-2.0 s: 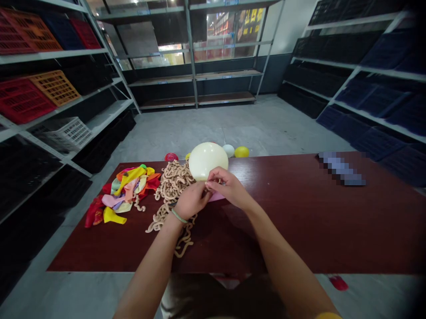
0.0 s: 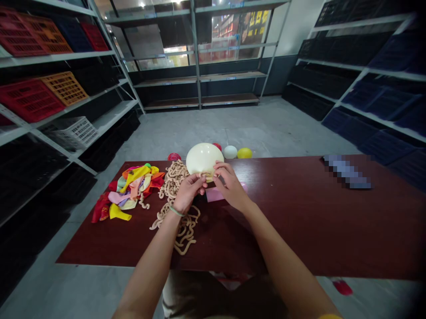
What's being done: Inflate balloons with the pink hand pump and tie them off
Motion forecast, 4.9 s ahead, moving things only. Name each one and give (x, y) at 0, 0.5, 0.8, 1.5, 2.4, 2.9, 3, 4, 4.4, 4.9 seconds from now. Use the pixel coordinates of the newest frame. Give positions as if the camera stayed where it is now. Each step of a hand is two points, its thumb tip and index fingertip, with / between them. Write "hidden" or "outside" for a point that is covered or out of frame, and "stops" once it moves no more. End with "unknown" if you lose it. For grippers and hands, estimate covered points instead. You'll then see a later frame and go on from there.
pale cream balloon: (204, 159) (204, 160) (202, 160) (203, 160) (209, 158) (213, 158) (215, 155) hidden hidden hidden
left hand: (207, 178)/(205, 182) (213, 184)/(209, 186) (210, 184)/(206, 185) (206, 180)/(202, 182) (198, 175)/(198, 177) (200, 173)/(199, 173) (200, 171)/(200, 171) (183, 185)/(186, 182) (138, 207)/(140, 203) (131, 220)/(135, 218)
right hand: (215, 177)/(213, 179) (213, 179)/(209, 180) (212, 182)/(209, 183) (210, 181)/(209, 180) (218, 176)/(214, 175) (220, 174)/(217, 171) (228, 170)/(225, 166) (202, 191)/(197, 191) (181, 221)/(176, 221) (182, 219)/(176, 219)

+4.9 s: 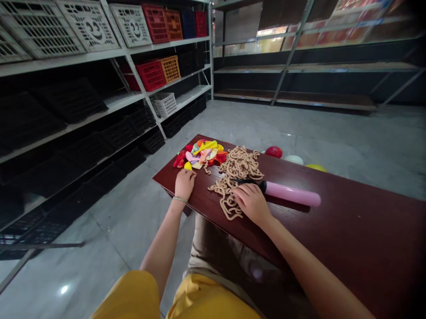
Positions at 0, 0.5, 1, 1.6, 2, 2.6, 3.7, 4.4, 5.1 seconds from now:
yellow balloon: (188, 166) (229, 173) (255, 150) (250, 153) hidden hidden (244, 152) (241, 154) (242, 157)
pink hand pump: (282, 192) (282, 192) (282, 190) (291, 181) (290, 181) (290, 181) (285, 180) stops
left hand: (196, 176)/(198, 176) (228, 169)/(229, 171) (254, 149)/(256, 147) (248, 153)/(248, 151) (250, 153)/(249, 152) (253, 154)/(250, 151) (252, 153)/(255, 153) (250, 150)/(255, 152) (254, 152)/(256, 159)
right hand: (237, 194)/(231, 192) (267, 180)/(261, 178) (283, 198)/(282, 183) (292, 193)/(297, 179) (290, 192)/(296, 179) (290, 192)/(295, 179) (284, 192)/(289, 179) (284, 192)/(289, 179) (281, 193)/(286, 180)

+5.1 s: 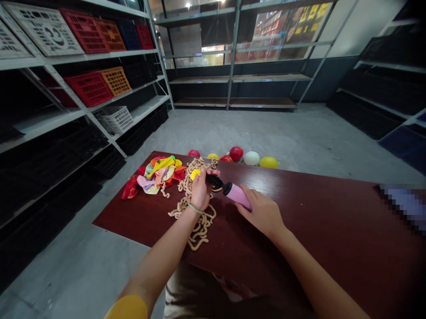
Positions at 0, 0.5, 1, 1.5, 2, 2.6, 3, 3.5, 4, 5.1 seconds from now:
yellow balloon: (196, 174) (191, 172) (199, 165) (195, 170) (154, 165) (183, 159) (167, 161) (178, 165) (150, 172) (165, 162)
pink hand pump: (236, 194) (234, 194) (238, 190) (232, 192) (228, 195) (229, 193) (225, 195) (230, 193) stops
left hand: (204, 168)/(209, 173) (203, 166)/(202, 163) (208, 159)/(209, 156) (201, 165)/(206, 171) (174, 162)/(179, 167) (202, 165)/(207, 169) (187, 163)/(191, 168) (201, 165)/(203, 172) (177, 166)/(177, 171) (192, 163)/(193, 170)

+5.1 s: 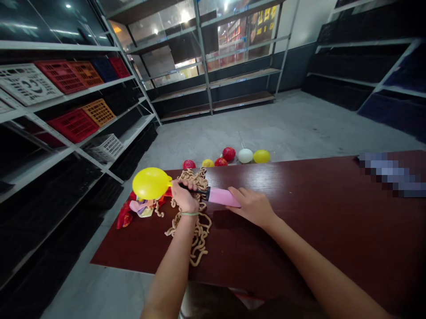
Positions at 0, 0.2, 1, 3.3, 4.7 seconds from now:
yellow balloon: (150, 183) (131, 199) (133, 205) (141, 191) (131, 193)
pink hand pump: (220, 197) (226, 192) (228, 191) (222, 196) (224, 195)
left hand: (178, 178)/(180, 184) (160, 182)/(161, 187) (164, 183)/(165, 186) (184, 178)/(185, 173) (178, 182)/(180, 186)
right hand: (229, 205)/(230, 190) (236, 200)/(237, 186) (239, 196)/(239, 185) (237, 201)/(232, 188) (237, 200)/(232, 186)

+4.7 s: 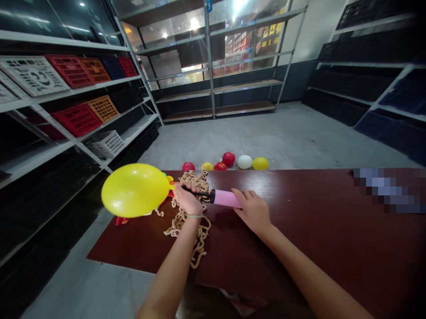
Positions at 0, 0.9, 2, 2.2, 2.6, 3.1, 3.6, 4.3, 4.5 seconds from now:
yellow balloon: (135, 190) (155, 158) (137, 168) (134, 212) (158, 158) (142, 206) (128, 194) (134, 192) (121, 205)
left hand: (181, 183)/(183, 187) (189, 181)/(194, 186) (179, 181)/(182, 184) (172, 182)/(176, 184) (186, 180)/(188, 183) (182, 182)/(186, 185) (173, 182)/(177, 185) (169, 182)/(175, 183) (156, 181)/(162, 182)
right hand: (237, 205)/(233, 191) (232, 207)/(228, 193) (242, 202)/(237, 190) (241, 204)/(237, 192) (238, 205)/(233, 192) (234, 206)/(232, 195) (246, 200)/(243, 189) (230, 206)/(229, 190) (236, 200)/(237, 185)

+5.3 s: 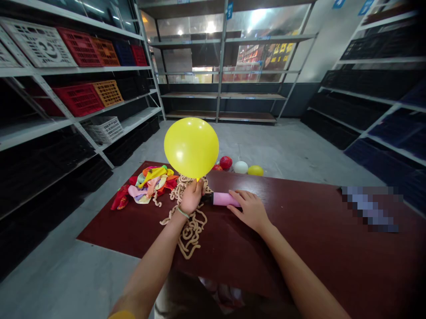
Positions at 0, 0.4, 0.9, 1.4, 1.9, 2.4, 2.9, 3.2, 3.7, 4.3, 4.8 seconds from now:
yellow balloon: (191, 147) (201, 151) (218, 158) (228, 168) (232, 165) (236, 162) (227, 169) (229, 169) (229, 170) (227, 172) (226, 168)
beige string piece: hidden hidden hidden hidden hidden hidden (200, 215) (203, 213) (216, 200) (203, 151) (211, 178)
left hand: (203, 179)/(203, 190) (206, 184)/(203, 193) (210, 190)/(208, 195) (209, 190)/(208, 197) (205, 180)/(205, 193) (209, 184)/(209, 186) (208, 186)/(208, 187) (208, 186)/(208, 187) (211, 188)/(210, 187) (211, 187)/(211, 186) (209, 183)/(209, 184)
right hand: (230, 205)/(230, 192) (239, 197)/(236, 184) (213, 185)/(196, 180) (213, 189)/(207, 183) (215, 182)/(212, 179) (218, 181)/(209, 179) (208, 221)/(203, 217) (210, 219)/(208, 220) (231, 199)/(228, 198) (212, 144)/(211, 144) (217, 174)/(217, 174)

